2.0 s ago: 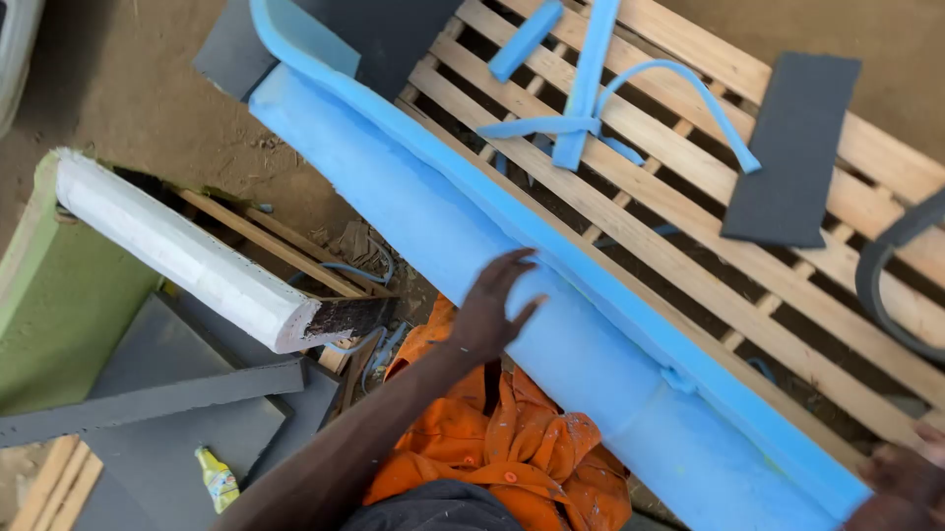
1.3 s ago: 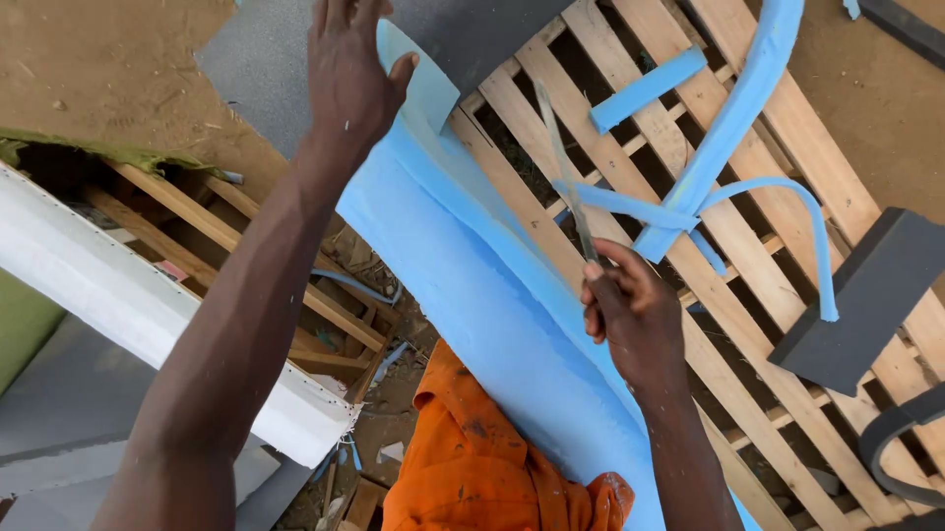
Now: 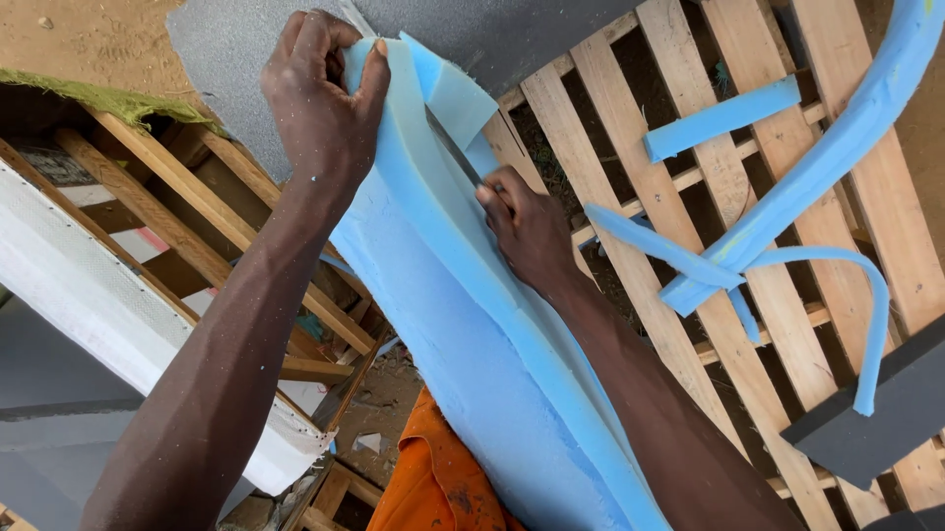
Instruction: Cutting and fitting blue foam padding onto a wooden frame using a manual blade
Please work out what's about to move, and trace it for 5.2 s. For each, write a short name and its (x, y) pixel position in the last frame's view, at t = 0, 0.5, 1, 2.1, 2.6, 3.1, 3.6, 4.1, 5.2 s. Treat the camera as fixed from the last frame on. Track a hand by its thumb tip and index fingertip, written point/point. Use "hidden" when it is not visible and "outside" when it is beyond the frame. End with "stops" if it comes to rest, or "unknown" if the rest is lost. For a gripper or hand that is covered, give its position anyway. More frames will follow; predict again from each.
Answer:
long thin knife blade: (443, 140) (474, 198) (508, 252) (493, 301) (626, 433) (648, 473) (650, 484) hidden outside
long blue foam strip: (480, 280) (490, 283) (495, 290) (552, 359) (563, 408) (556, 421) (544, 418) (642, 495) outside
left hand: (378, 37)/(356, 57) (331, 64)/(313, 92) (287, 108)/(273, 136) (313, 202)/(259, 158) (542, 384)/(555, 394) (493, 381)/(533, 395) (463, 384)/(515, 385) (644, 493)/(682, 501) outside/(627, 530)
right hand: (483, 192)/(486, 200) (501, 230)/(505, 231) (529, 272)/(537, 285) (583, 354)/(585, 363) (657, 468)/(652, 470) (668, 498)/(674, 508) (669, 507)/(663, 506) (654, 466)/(654, 473) outside

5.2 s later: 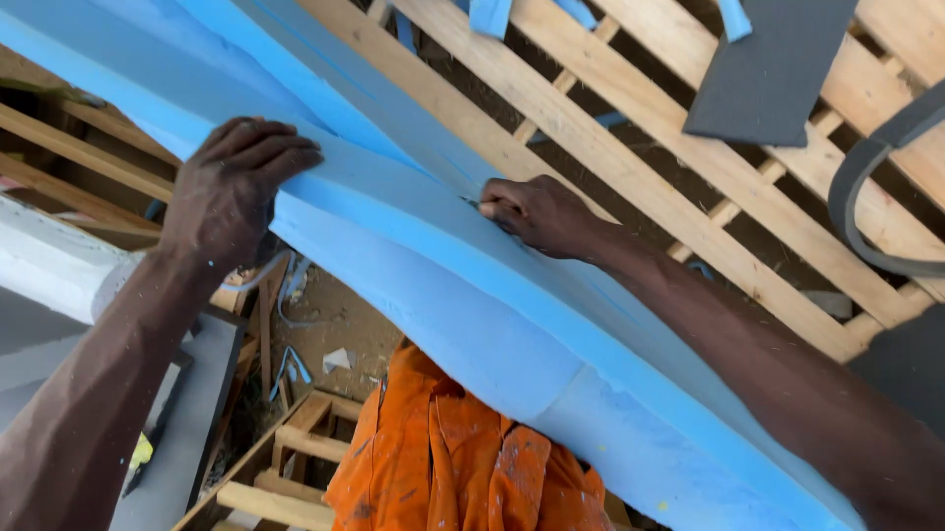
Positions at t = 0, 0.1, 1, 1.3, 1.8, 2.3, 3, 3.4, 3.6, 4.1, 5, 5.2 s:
long thin knife blade: (472, 202) (522, 245) (575, 278) (592, 289) (609, 311) (661, 351) (721, 393) (764, 426) (747, 411) (788, 446) (862, 509) (866, 510)
long blue foam strip: (428, 236) (433, 238) (605, 322) (600, 336) (537, 320) (516, 308) (565, 352) (570, 348) (562, 346) (552, 363) (579, 394) (583, 399)
left hand: (286, 168)/(323, 155) (285, 176)/(317, 165) (556, 330)/(615, 307) (573, 346)/(602, 330) (573, 345)/(584, 349) (575, 368)/(578, 370) (683, 436)/(697, 439) (676, 444)/(691, 442) (674, 440)/(687, 438) (635, 452)/(666, 442) (632, 477)/(656, 470) (653, 480)/(658, 470)
right hand: (480, 210)/(495, 223) (539, 250)/(550, 266) (602, 262)/(594, 271) (615, 305)/(622, 309) (634, 332)/(639, 328) (686, 368)/(692, 371) (749, 409)/(757, 420) (797, 447)/(807, 460) (774, 422)/(781, 436) (814, 460)/(819, 472) outside (902, 517)/outside

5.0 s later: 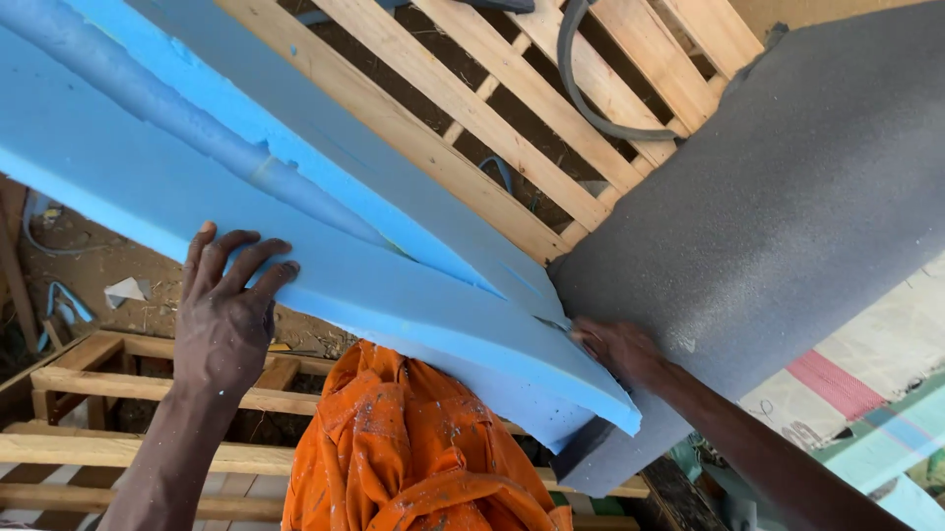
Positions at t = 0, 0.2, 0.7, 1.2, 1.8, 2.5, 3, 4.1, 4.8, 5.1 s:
long thin knife blade: (552, 324) (558, 327) (702, 324) (542, 457) (547, 407) (549, 399) (522, 395) (485, 368) (450, 352) (500, 334)
long blue foam strip: (222, 207) (217, 206) (250, 224) (297, 227) (482, 316) (504, 342) (494, 333) (448, 315) (447, 280) (427, 266)
left hand: (266, 277)/(289, 266) (274, 270)/(288, 264) (254, 286)/(288, 254) (323, 303)/(371, 218) (570, 373)/(575, 332) (574, 377)/(580, 341) (573, 370)/(575, 334) (567, 395)/(586, 343) (497, 305)/(512, 285) (495, 302)/(512, 281)
right hand: (573, 337)/(569, 340) (578, 326)/(585, 354) (772, 392)/(760, 380) (482, 508)/(476, 498) (505, 447)/(503, 434) (516, 444)/(512, 432) (487, 435)/(481, 422) (433, 388)/(431, 380) (388, 376)/(369, 366) (478, 349)/(456, 341)

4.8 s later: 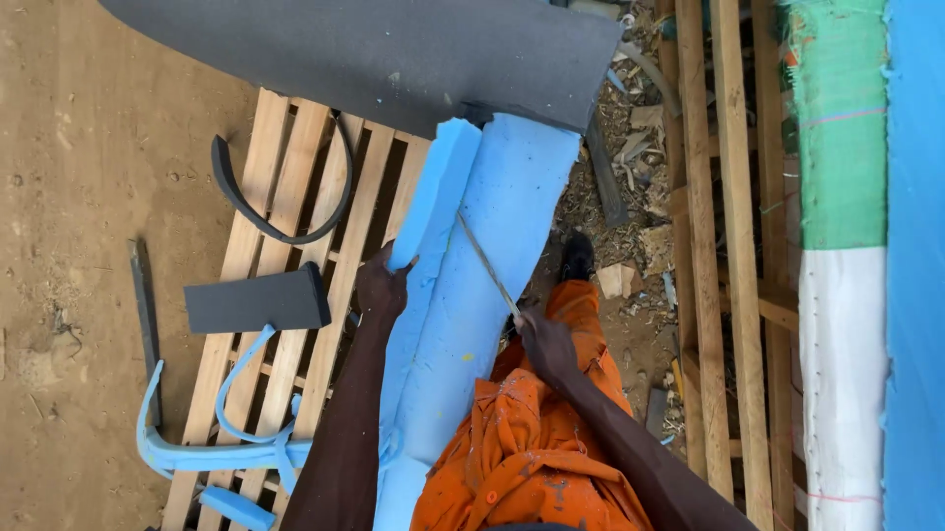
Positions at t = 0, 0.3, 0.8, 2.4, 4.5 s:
long thin knife blade: (490, 268) (467, 228) (469, 260) hidden outside
long blue foam strip: (408, 302) (400, 321) (406, 319) hidden outside
left hand: (417, 255)/(404, 246) (418, 257)/(404, 246) (427, 262)/(411, 247) outside (636, 459)/(612, 421)
right hand: (517, 320)/(520, 334) (485, 243)/(488, 262) (490, 273)/(494, 290) unknown

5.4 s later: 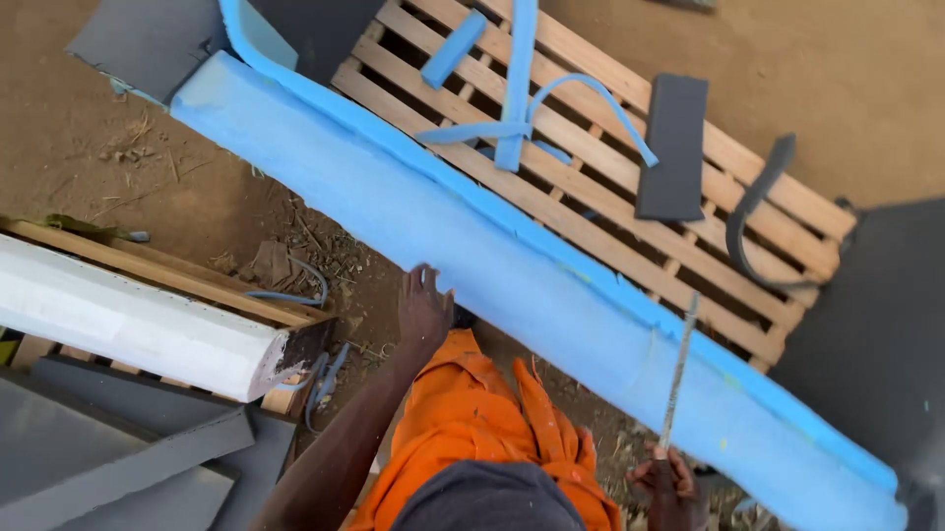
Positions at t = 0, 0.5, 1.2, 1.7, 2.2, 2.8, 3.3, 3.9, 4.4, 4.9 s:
long thin knife blade: (678, 381) (590, 241) (493, 138) (367, 90) (301, 38) (242, 31) (260, 34) (278, 37) (287, 52) (296, 58)
small blue foam corner piece: (258, 30) (258, 30) (258, 30) (258, 30) (258, 30) (258, 30) (258, 30) (240, 20) (254, 5) (257, 11)
left hand: (454, 288)/(437, 275) (428, 193)/(373, 172) (433, 195)/(375, 177) (409, 219)/(394, 203) (235, 142)/(245, 155) (172, 53)/(188, 72) (252, 34)/(267, 48) (209, 14)/(260, 33) (222, 9)/(260, 18) (218, 10)/(244, 17)
right hand: (662, 445)/(647, 447) (610, 303)/(603, 316) (495, 194)/(495, 201) (359, 135)/(377, 137) (300, 75)/(321, 73) (226, 65)/(243, 63) (242, 56)/(261, 69) (251, 41)/(271, 56) (268, 40)/(261, 48) (267, 65)/(277, 70)

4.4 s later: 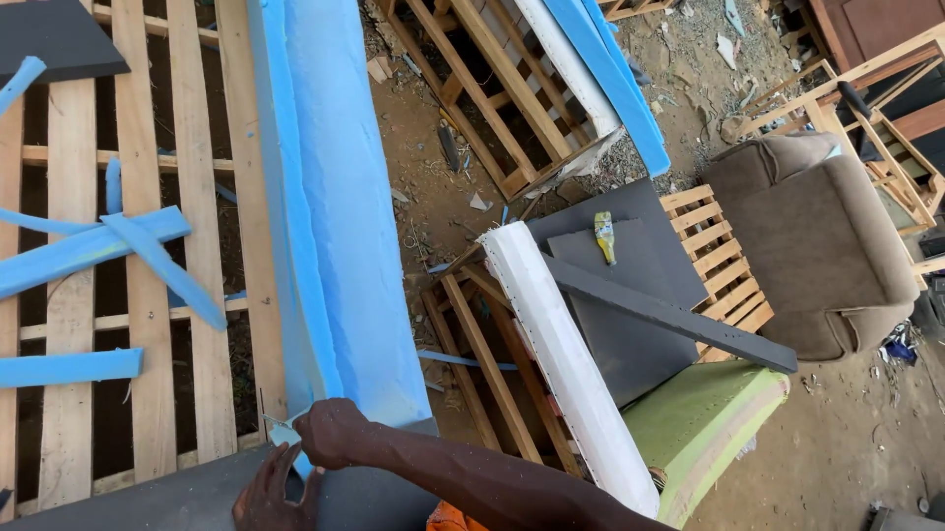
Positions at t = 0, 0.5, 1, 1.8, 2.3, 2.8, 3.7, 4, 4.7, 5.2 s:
long thin knife blade: (289, 420) (302, 380) (305, 396) (348, 408) (342, 412) (334, 419) hidden hidden (314, 422) hidden
small blue foam corner piece: (291, 442) (303, 410) (289, 415) (302, 418) (303, 417) (294, 429) (285, 440) (286, 445) (268, 449) (292, 442)
left hand: (323, 458)/(295, 433) (338, 431)/(320, 417) (336, 431)/(321, 418) (330, 434)/(328, 425) (320, 439)/(322, 427) (303, 442)/(303, 433) (277, 445)/(273, 446) (275, 446)/(268, 448) (256, 447)/(250, 456) (295, 436)/(289, 444)
right hand: (296, 441)/(306, 446) (336, 382)/(329, 382) (331, 407)/(328, 404) (364, 407)/(366, 407) (366, 404)/(379, 421) (355, 418)/(371, 429) (314, 436)/(318, 444) (340, 461)/(325, 441) (355, 436)/(347, 435) (320, 461)/(327, 471)

